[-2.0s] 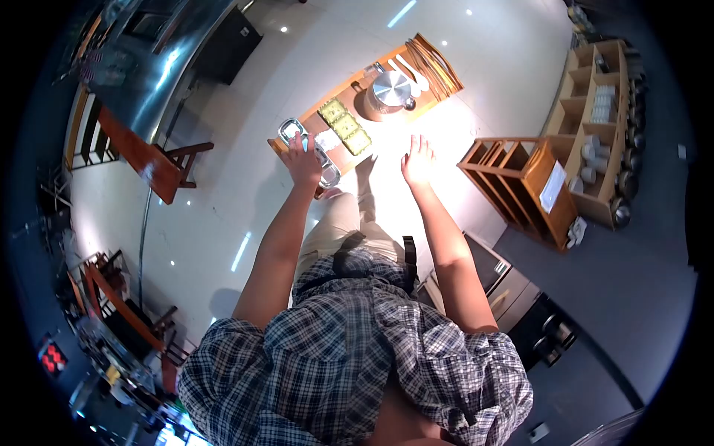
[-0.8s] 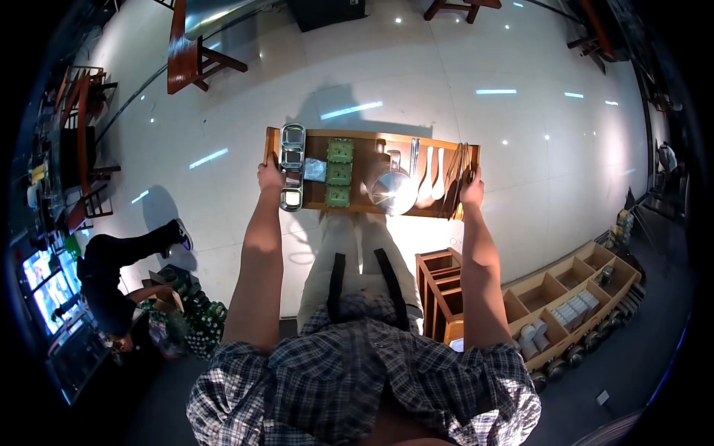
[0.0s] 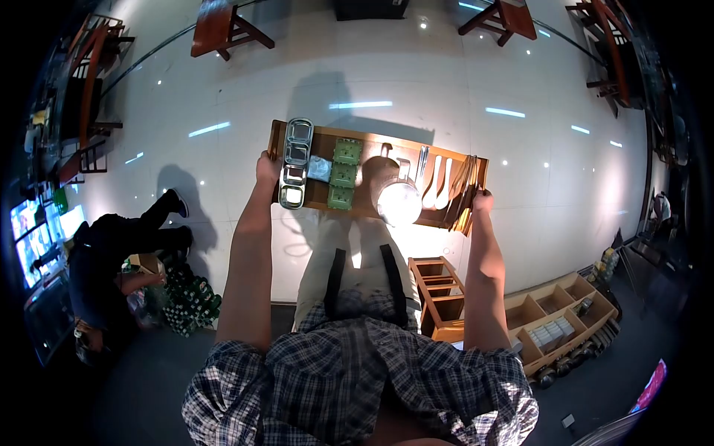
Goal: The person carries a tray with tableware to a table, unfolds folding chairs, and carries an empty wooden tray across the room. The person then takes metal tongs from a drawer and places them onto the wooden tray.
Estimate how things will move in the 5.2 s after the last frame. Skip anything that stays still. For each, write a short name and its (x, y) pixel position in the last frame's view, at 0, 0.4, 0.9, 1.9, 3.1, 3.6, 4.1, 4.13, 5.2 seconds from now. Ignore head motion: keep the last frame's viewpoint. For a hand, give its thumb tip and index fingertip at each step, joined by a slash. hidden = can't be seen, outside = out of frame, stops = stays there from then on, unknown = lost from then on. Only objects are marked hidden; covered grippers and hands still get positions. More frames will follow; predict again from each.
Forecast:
wooden serving cart with tray top: (376, 176) (362, 168) (233, 106) (245, 128) (253, 138) (280, 136) (260, 122) (259, 119) (262, 101)
steel four-compartment condiment dish: (296, 163) (275, 169) (134, 120) (138, 131) (136, 128) (156, 120) (123, 120) (121, 118) (98, 90)
clear pitcher with steel lid: (398, 201) (384, 188) (195, 89) (201, 101) (196, 132) (230, 100) (189, 99) (188, 96) (190, 65)
left hand: (280, 156)/(271, 153) (254, 166)/(249, 164) (111, 119)/(114, 120) (119, 130)/(121, 128) (116, 127)/(119, 123) (134, 117)/(137, 116) (102, 119)/(105, 120) (100, 118)/(103, 119) (91, 94)/(90, 88)
right hand: (478, 185)/(479, 188) (471, 167)/(473, 170) (314, 41)/(326, 49) (315, 58)/(317, 69) (304, 86)/(301, 91) (340, 78)/(338, 84) (311, 35)/(313, 43) (310, 34)/(311, 41) outside

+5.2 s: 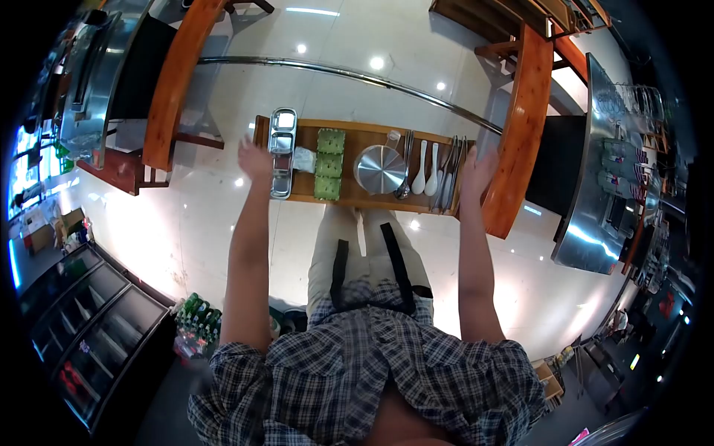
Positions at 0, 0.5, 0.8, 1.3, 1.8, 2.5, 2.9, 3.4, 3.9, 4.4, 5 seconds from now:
wooden serving cart with tray top: (359, 164) (359, 164) (359, 164) (359, 164) (359, 164) (359, 164) (359, 164) (359, 164) (359, 151) (378, 152) (367, 164)
steel four-compartment condiment dish: (281, 154) (281, 154) (269, 140) (270, 135) (275, 141) (327, 170) (327, 170) (327, 170) (286, 116) (313, 104) (277, 155)
clear pitcher with steel lid: (380, 169) (380, 169) (380, 169) (380, 169) (380, 169) (406, 172) (398, 202) (354, 159) (370, 142) (407, 141) (385, 166)
left hand: (262, 147)/(254, 137) (331, 155)/(327, 140) (276, 170)/(272, 161) (277, 170)/(277, 168) (288, 175)/(284, 175) (409, 175)/(399, 161) (393, 206)/(384, 189) (277, 159)/(267, 149) (270, 126)/(262, 124) (291, 106)/(287, 116) (259, 148)/(261, 157)
right hand: (472, 149)/(487, 143) (355, 173)/(360, 148) (332, 160)/(338, 134) (333, 154)/(339, 128) (344, 149)/(351, 124) (416, 180)/(428, 167) (409, 213)/(420, 194) (428, 171)/(441, 163) (443, 138)/(447, 141) (481, 131)/(479, 141) (468, 150)/(468, 160)

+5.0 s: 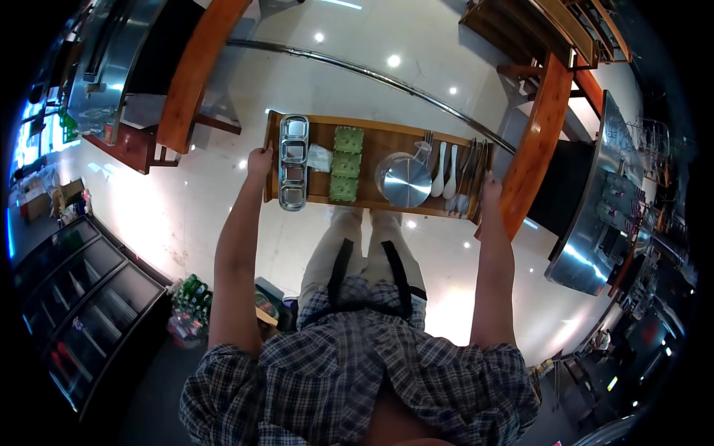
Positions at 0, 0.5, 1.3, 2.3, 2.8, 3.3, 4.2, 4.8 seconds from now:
wooden serving cart with tray top: (376, 166) (379, 174) (416, 169) (498, 110) (510, 109) (517, 107) (547, 113) (547, 113)
steel four-compartment condiment dish: (293, 163) (298, 184) (377, 168) (509, 52) (515, 53) (515, 58) (535, 86) (535, 86)
clear pitcher with steel lid: (404, 181) (412, 187) (468, 182) (550, 112) (557, 114) (555, 110) (588, 123) (588, 123)
left hand: (271, 148)/(271, 157) (273, 163)/(271, 167) (345, 141)/(341, 150) (494, 34)/(486, 37) (503, 35)/(495, 37) (508, 42)/(498, 37) (542, 53)/(543, 51) (555, 78)/(559, 80)
right hand: (488, 170)/(485, 180) (492, 188)/(487, 197) (533, 184)/(527, 192) (578, 135)/(574, 140) (584, 139)/(580, 145) (584, 139)/(582, 142) (591, 100)/(590, 97) (574, 114)/(577, 109)

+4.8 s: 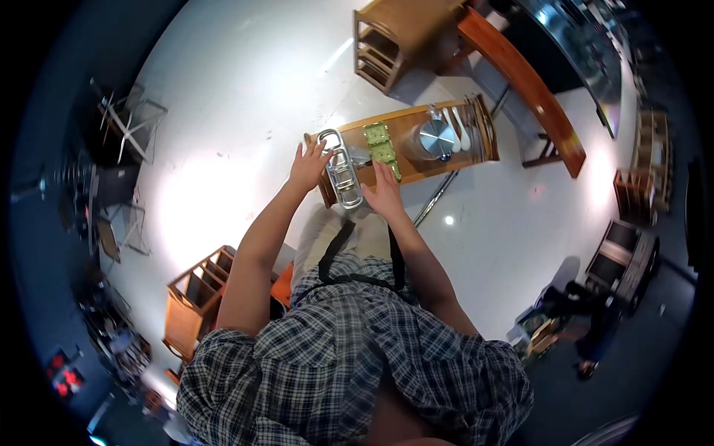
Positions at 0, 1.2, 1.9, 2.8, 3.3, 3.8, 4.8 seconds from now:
wooden serving cart with tray top: (402, 146) (415, 152) (419, 161) (429, 173) (431, 182) (426, 180) (386, 191)
steel four-compartment condiment dish: (340, 169) (384, 203) (387, 205) (389, 209) (392, 216) (384, 215) (323, 213)
clear pitcher with steel lid: (434, 139) (448, 142) (457, 154) (471, 174) (473, 182) (467, 183) (409, 203)
left hand: (316, 166)/(331, 151) (369, 224)/(372, 219) (376, 223)/(373, 219) (373, 224)/(374, 221) (372, 227)/(374, 225) (365, 225)/(368, 222) (305, 208)/(300, 189)
right hand: (363, 188)/(375, 163) (385, 236)/(385, 227) (384, 233)/(383, 231) (380, 235)/(380, 233) (385, 240)/(384, 238) (377, 239)/(377, 237) (441, 218)/(445, 211)

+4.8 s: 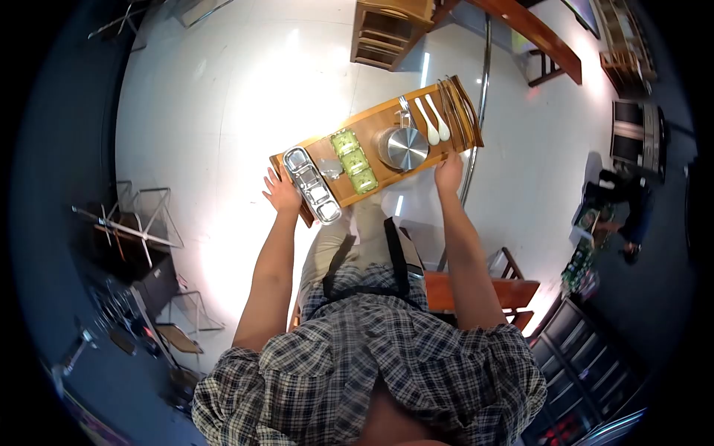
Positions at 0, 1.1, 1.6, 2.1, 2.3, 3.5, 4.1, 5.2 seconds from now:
wooden serving cart with tray top: (377, 149) (378, 171) (368, 153) (330, 173) (316, 178) (265, 193) (273, 204) (277, 217)
steel four-compartment condiment dish: (312, 185) (307, 203) (302, 196) (273, 220) (264, 226) (232, 244) (235, 252) (236, 257)
clear pitcher with steel lid: (404, 148) (404, 176) (394, 146) (357, 155) (340, 159) (276, 178) (285, 192) (294, 215)
left hand: (290, 182)/(280, 161) (289, 200)/(270, 188) (282, 195)/(264, 184) (250, 222)/(236, 213) (243, 227)/(230, 218) (218, 246)/(208, 238) (222, 253)/(212, 247) (223, 251)/(213, 247)
right hand: (444, 160)/(447, 151) (474, 126)/(476, 132) (462, 89)/(468, 96) (432, 86)/(440, 89) (415, 91)/(426, 94) (333, 89)/(347, 88) (338, 107)/(351, 106) (355, 135)/(365, 137)

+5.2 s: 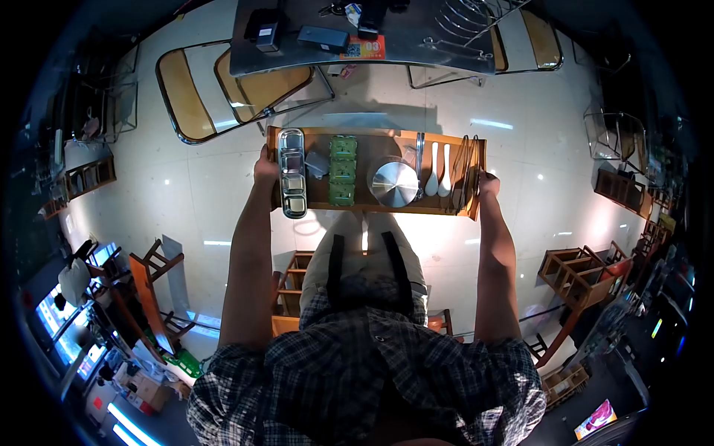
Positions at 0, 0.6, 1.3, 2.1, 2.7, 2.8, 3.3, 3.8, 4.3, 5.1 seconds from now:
wooden serving cart with tray top: (374, 172) (378, 177) (380, 177) (386, 165) (386, 161) (382, 161) (368, 171) (371, 164) (379, 157) (391, 151)
steel four-compartment condiment dish: (292, 173) (303, 152) (313, 126) (322, 117) (319, 111) (316, 111) (319, 105) (362, 79) (411, 85) (436, 89)
clear pitcher with steel lid: (394, 183) (397, 198) (390, 201) (403, 186) (400, 182) (395, 183) (378, 195) (365, 189) (363, 179) (381, 176)
left hand: (277, 156)/(264, 143) (289, 136)/(285, 114) (305, 104)/(308, 85) (295, 112)/(289, 98) (298, 103)/(298, 92) (299, 103)/(296, 93) (308, 88)/(307, 87) (357, 57)/(362, 56) (418, 66)/(423, 67) (428, 66)/(442, 62)
right hand: (480, 168)/(479, 174) (472, 209)/(469, 214) (454, 236)/(452, 240) (462, 225)/(461, 230) (465, 222)/(464, 227) (462, 223)/(460, 229) (433, 247)/(429, 252) (384, 263)/(378, 266) (341, 258)/(332, 258) (339, 246)/(329, 250)

